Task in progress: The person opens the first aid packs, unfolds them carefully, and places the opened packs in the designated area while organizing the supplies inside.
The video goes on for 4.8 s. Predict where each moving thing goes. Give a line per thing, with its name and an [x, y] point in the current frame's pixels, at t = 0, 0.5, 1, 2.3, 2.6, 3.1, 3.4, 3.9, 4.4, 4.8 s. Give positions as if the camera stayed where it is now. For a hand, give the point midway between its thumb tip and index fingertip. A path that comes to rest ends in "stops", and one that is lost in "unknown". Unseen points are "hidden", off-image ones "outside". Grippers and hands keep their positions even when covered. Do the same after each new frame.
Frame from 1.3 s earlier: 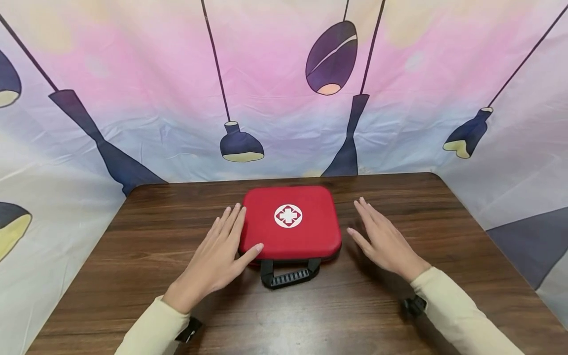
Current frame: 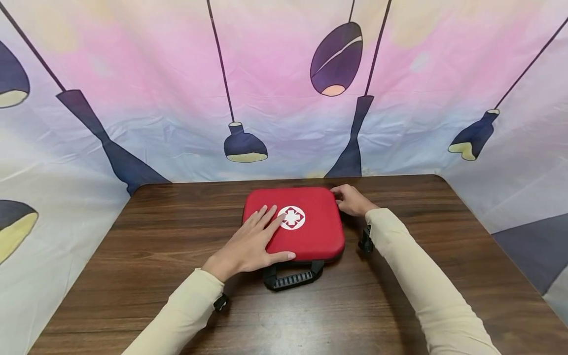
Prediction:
right hand: [323, 197] [319, 197] [323, 197] [329, 199] [332, 202] [335, 209] [337, 213] [341, 226] [346, 243] [346, 253]

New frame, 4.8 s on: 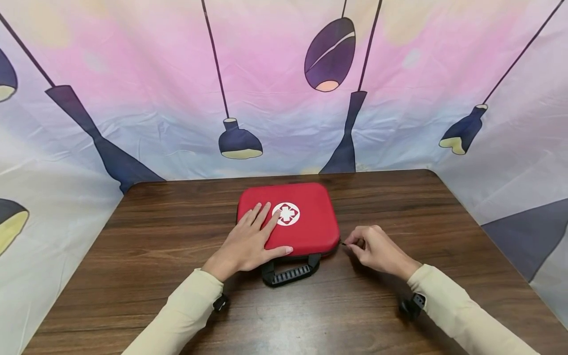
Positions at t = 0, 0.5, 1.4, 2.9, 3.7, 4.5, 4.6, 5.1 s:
red first aid case: [288, 222] [287, 222] [287, 220] [276, 224] [280, 225] stops
right hand: [341, 247] [334, 257] [328, 257] [319, 207] [313, 200] [317, 209] [318, 211] [320, 217]

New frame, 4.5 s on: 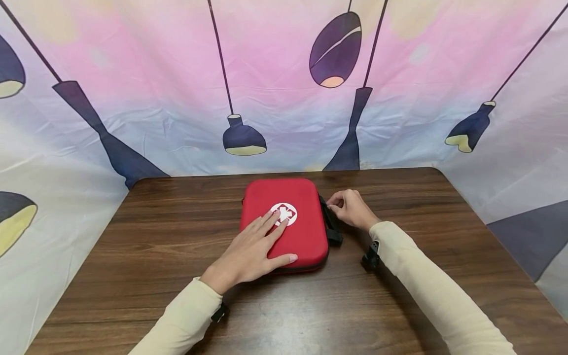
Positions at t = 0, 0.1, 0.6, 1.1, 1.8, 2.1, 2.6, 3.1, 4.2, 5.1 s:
red first aid case: [284, 222] [284, 222] [284, 222] [284, 222] [284, 222] [284, 222] [284, 222] [285, 223] [284, 221] [269, 227]
right hand: [321, 207] [322, 208] [324, 215] [326, 222] [332, 242] [332, 250] [331, 262] [320, 273] [314, 269] [325, 229]

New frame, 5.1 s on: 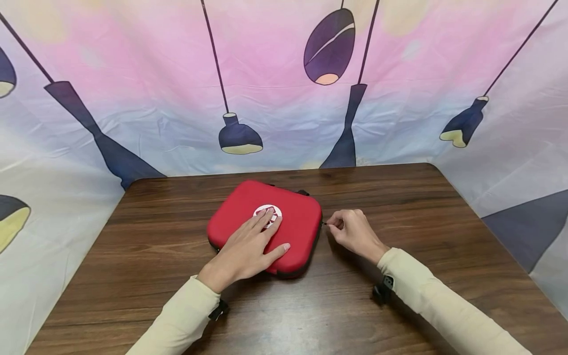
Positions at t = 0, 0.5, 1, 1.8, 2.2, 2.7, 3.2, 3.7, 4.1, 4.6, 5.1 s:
red first aid case: [266, 225] [269, 229] [274, 226] [274, 224] [274, 225] [274, 224] [274, 225] [273, 224] [269, 231] [273, 234] [280, 232]
right hand: [322, 226] [319, 211] [320, 206] [327, 224] [331, 236] [329, 252] [325, 258] [331, 243] [329, 224] [320, 207] [314, 197]

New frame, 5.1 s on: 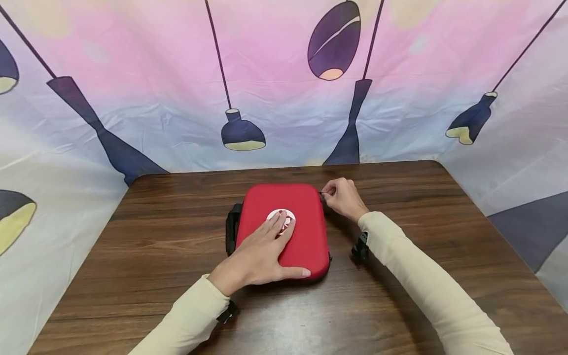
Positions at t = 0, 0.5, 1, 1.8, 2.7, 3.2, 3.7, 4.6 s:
red first aid case: [282, 230] [286, 226] [287, 224] [286, 225] [286, 223] [287, 220] [290, 219] [301, 222]
right hand: [317, 194] [319, 194] [320, 197] [319, 208] [311, 220] [316, 221] [312, 219] [311, 192]

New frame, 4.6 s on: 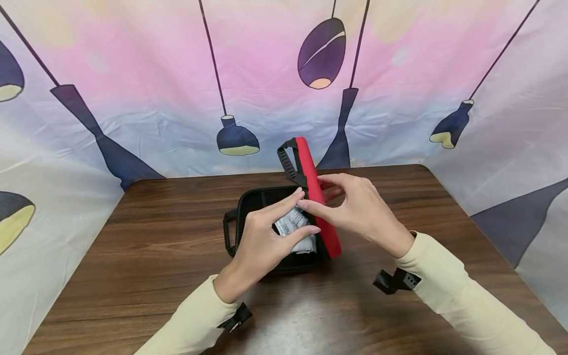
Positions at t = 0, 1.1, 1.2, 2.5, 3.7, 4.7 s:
red first aid case: [291, 219] [303, 222] [301, 222] [292, 221] stops
wrapped white gauze roll: [304, 245] [304, 245] [304, 245] [304, 245] [304, 245] [271, 234]
left hand: [303, 212] [223, 241] [223, 241] [204, 239] stops
right hand: [301, 191] [355, 187] [359, 188] [370, 230] [288, 225] [268, 234]

